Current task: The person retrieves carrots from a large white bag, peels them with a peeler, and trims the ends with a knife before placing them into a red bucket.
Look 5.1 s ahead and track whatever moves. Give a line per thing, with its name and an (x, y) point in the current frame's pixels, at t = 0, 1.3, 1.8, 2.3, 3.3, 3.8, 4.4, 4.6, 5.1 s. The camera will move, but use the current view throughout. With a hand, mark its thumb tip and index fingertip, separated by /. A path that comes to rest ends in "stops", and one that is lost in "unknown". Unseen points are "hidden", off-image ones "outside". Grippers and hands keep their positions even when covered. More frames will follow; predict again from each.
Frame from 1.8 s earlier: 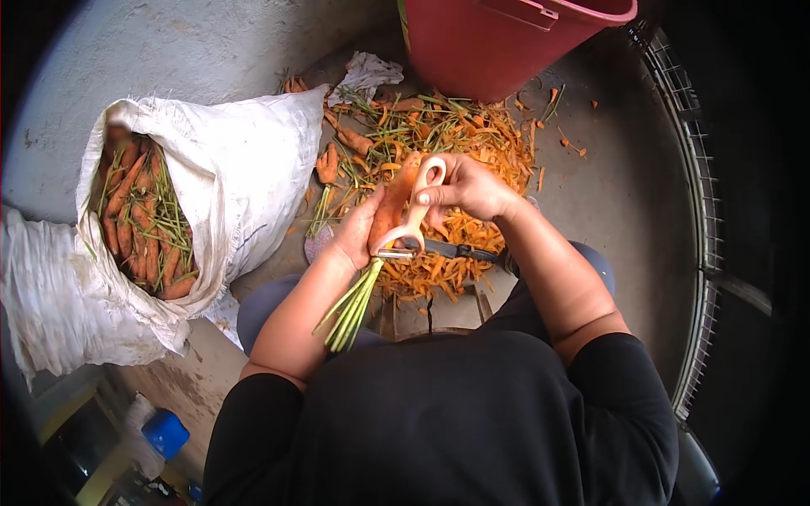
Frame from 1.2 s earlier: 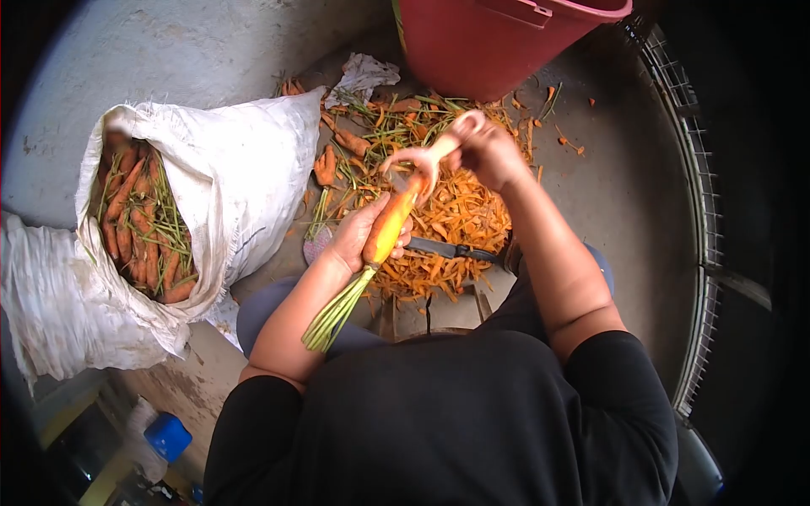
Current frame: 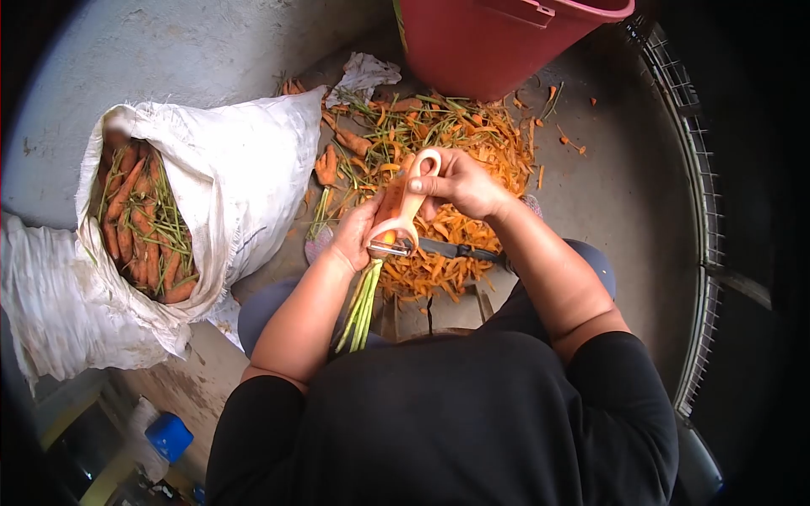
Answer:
slender carrot with green stalks: (391, 210) (387, 210) (393, 210) (392, 208) (396, 193) (400, 210) (412, 208) (409, 210) (413, 220)
pale pink Y-shaped peeler: (408, 207) (431, 168) (415, 193) (420, 183) (425, 190) (441, 154) (478, 139) (447, 165) (456, 177)
left hand: (377, 182)/(404, 188) (375, 189)/(402, 193) (384, 190)/(406, 195) (382, 191)/(406, 195) (377, 183)/(402, 195) (410, 220)/(413, 203) (415, 219)/(419, 212) (419, 218)/(420, 212) (426, 229)/(428, 213)
right hand: (410, 183)/(412, 182) (451, 127)/(447, 130) (422, 159)/(422, 163) (430, 149)/(431, 151) (436, 152)/(434, 155) (441, 122)/(449, 138) (483, 101)/(501, 112) (461, 111)/(473, 125) (468, 126)/(473, 135)

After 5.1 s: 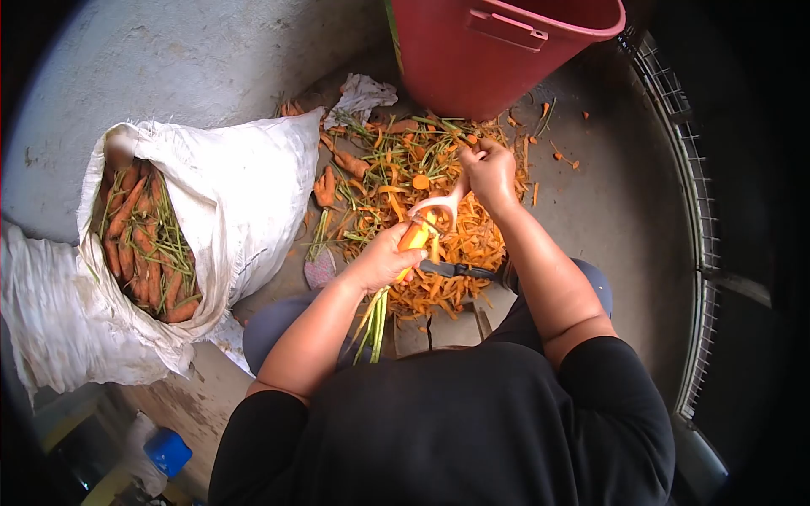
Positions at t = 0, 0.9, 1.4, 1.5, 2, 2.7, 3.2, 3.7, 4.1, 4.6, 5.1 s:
slender carrot with green stalks: (413, 244) (381, 213) (355, 207) (356, 206) (367, 214) (410, 227) (413, 233) (406, 216) (409, 213) (407, 207) (416, 219)
pale pink Y-shaped peeler: (453, 199) (468, 163) (466, 148) stops
large black-handled knife: (456, 269) (456, 269) (439, 257) (440, 261) (423, 225) (432, 174) (427, 184) (422, 169) (407, 200) (446, 158) (448, 162)
left hand: (425, 253)/(427, 237) (395, 228)/(387, 222) (367, 225)/(360, 210) (368, 225)/(362, 208) (378, 220)/(379, 214) (425, 239)/(423, 227) (432, 244)/(426, 234) (423, 232)/(413, 225) (422, 236)/(415, 228) (422, 234)/(414, 215) (417, 239)/(411, 207)
right hand: (464, 152)/(470, 160) (483, 166)/(490, 189) (455, 267)/(455, 266) (454, 268)/(452, 265) (435, 234)/(445, 231) (429, 222)/(461, 203) (426, 222)/(456, 213) (431, 201)/(452, 198) (443, 225)/(443, 217) (448, 188)/(455, 191) (440, 217)/(441, 187)

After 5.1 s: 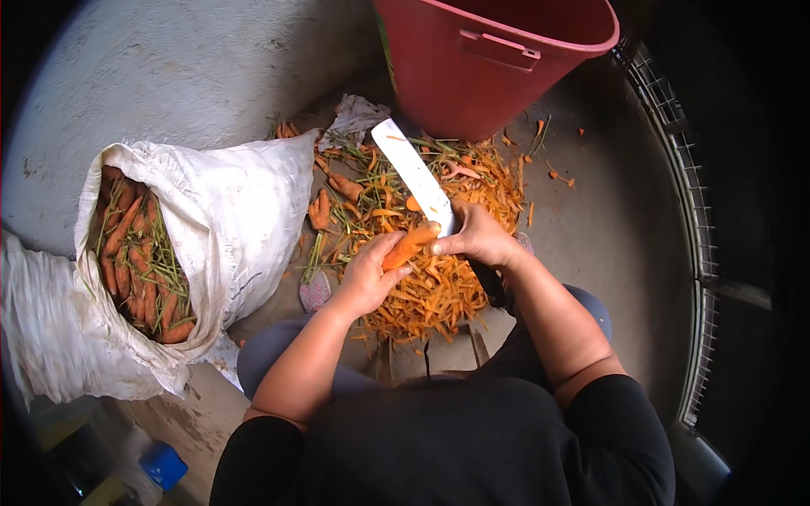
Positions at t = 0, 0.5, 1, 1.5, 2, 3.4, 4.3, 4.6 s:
slender carrot with green stalks: (406, 248) (402, 247) (389, 246) (372, 258) (376, 251) (396, 248) hidden hidden
large black-handled knife: (432, 200) (428, 204) (418, 219) (387, 229) (370, 246) (407, 215) (456, 271) (452, 271)
left hand: (407, 268)/(401, 236) (398, 266)/(399, 234) (379, 257)/(387, 228) (363, 219)/(380, 225) (357, 223)/(371, 226) (402, 264)/(381, 248) outside (235, 260)/(203, 243)
right hand: (429, 249)/(431, 215) (421, 250)/(435, 233) (414, 236)/(426, 251) (392, 287)/(421, 244) (389, 284)/(411, 253) (407, 232)/(426, 253) (456, 273)/(476, 300) (460, 282)/(486, 303)

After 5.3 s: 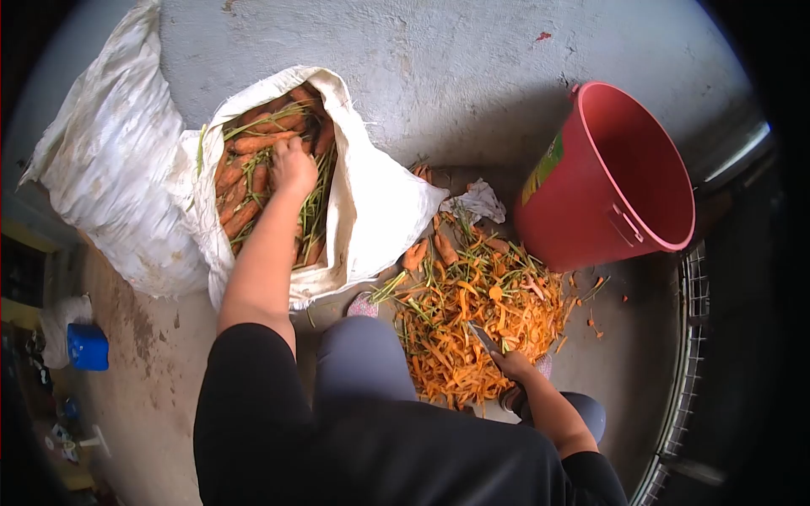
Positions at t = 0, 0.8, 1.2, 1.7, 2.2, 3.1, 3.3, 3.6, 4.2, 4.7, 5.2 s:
pale pink Y-shaped peeler: (534, 288) (534, 288) (534, 288) (534, 288) (534, 288) (534, 288) (534, 288) (536, 284) (526, 291) (534, 289) (563, 283)
large black-handled knife: (492, 349) (488, 353) (488, 352) (491, 354) (488, 354) (479, 328) (474, 337) stops
large thick carrot: hidden hidden hidden hidden hidden hidden (307, 162) (296, 180) (296, 192) (482, 254) (512, 291)
medium unpeeled carrot: hidden hidden (312, 206) (310, 222) (310, 222) (310, 222) hidden hidden hidden hidden hidden
left hand: (308, 155)/(298, 141) (320, 118)/(318, 113) (325, 156)/(309, 156) (301, 99)/(272, 92) (305, 98)/(284, 105) (300, 134)/(311, 116) (295, 207)/(303, 179) (298, 210)/(278, 202) (302, 227)/(306, 217) (465, 254)/(471, 267) (500, 288)/(511, 290)
right hand: (491, 353)/(506, 369) (484, 350)/(500, 362) (485, 350)/(499, 364) (484, 347)/(499, 358) (482, 349)/(498, 358) (491, 320)/(504, 326) (519, 298)/(529, 300) (533, 295)/(534, 285) (525, 298)/(525, 293) (530, 302)/(541, 289) (564, 296)/(564, 290)

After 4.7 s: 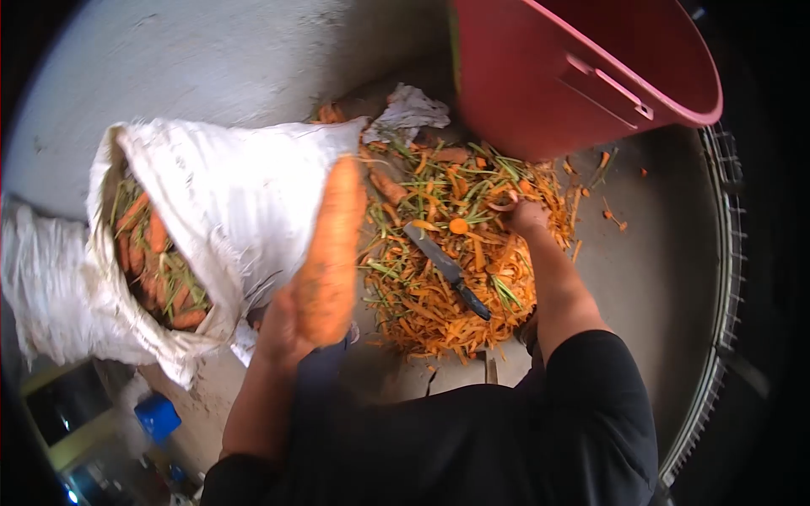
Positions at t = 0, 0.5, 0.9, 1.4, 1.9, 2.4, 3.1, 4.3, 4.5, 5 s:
pale pink Y-shaped peeler: (509, 204) (519, 219) (515, 267) (408, 349) (449, 308) (577, 210) (559, 227) (517, 237) (521, 236) (476, 277)
large thick carrot: (330, 250) (372, 318) (381, 303) (402, 315) (407, 325) (399, 327) (413, 341) (409, 348) (398, 341) (401, 357)
left hand: (270, 292)/(336, 265) (336, 330)/(378, 308) (344, 308)/(390, 293) (379, 305)/(417, 307) (377, 314)/(407, 312) (371, 333)/(402, 303) (389, 334)/(420, 318) (395, 337)/(421, 312) (383, 332)/(418, 317) (396, 338)/(424, 319)
right hand: (508, 226)/(519, 201) (523, 250)/(524, 233) (524, 287)/(530, 283) (411, 333)/(414, 325) (484, 277)/(476, 278) (613, 202)/(613, 202) (589, 206)/(588, 208) (543, 206)/(544, 214) (549, 204)/(555, 219) (483, 235)/(488, 239)

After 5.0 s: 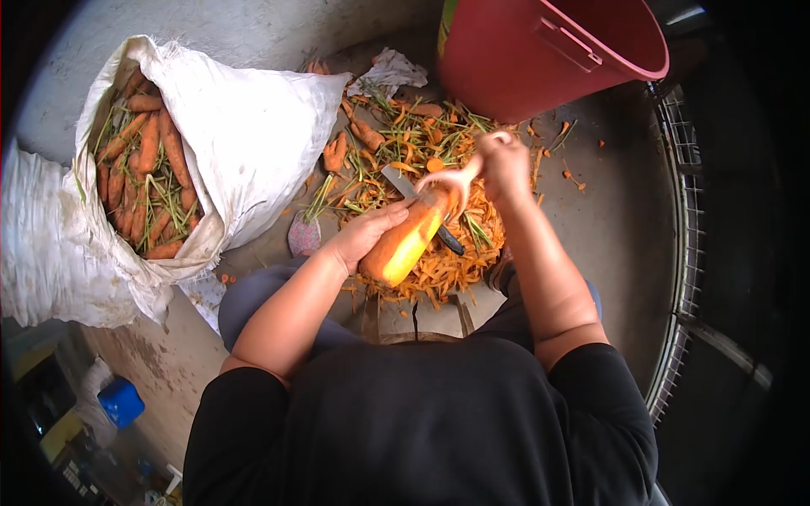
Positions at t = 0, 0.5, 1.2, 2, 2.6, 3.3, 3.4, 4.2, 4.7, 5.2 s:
pale pink Y-shaped peeler: (467, 175) (465, 185) (532, 180) (522, 224) (515, 180) (517, 162) (531, 163) (531, 165) (462, 194) (406, 319)
large thick carrot: (408, 237) (407, 222) (393, 235) (391, 314) (393, 292) (397, 298) (386, 283) (385, 283) (393, 289) (397, 273)
left hand: (406, 211)/(426, 203) (397, 192)/(423, 204) (381, 213)/(413, 221) (378, 299)/(416, 288) (381, 274)/(409, 251) (386, 277)/(414, 260) (376, 270)/(408, 256) (375, 262)/(408, 269) (386, 253)/(416, 260) (387, 242)/(417, 254)
right hand: (476, 133)/(480, 137) (484, 131)/(493, 145) (562, 154)/(563, 160) (562, 193)/(560, 206) (546, 145)/(548, 158) (544, 130)/(547, 138) (558, 135)/(557, 144) (550, 138)/(548, 143) (472, 142)/(477, 146) (402, 263)/(416, 278)

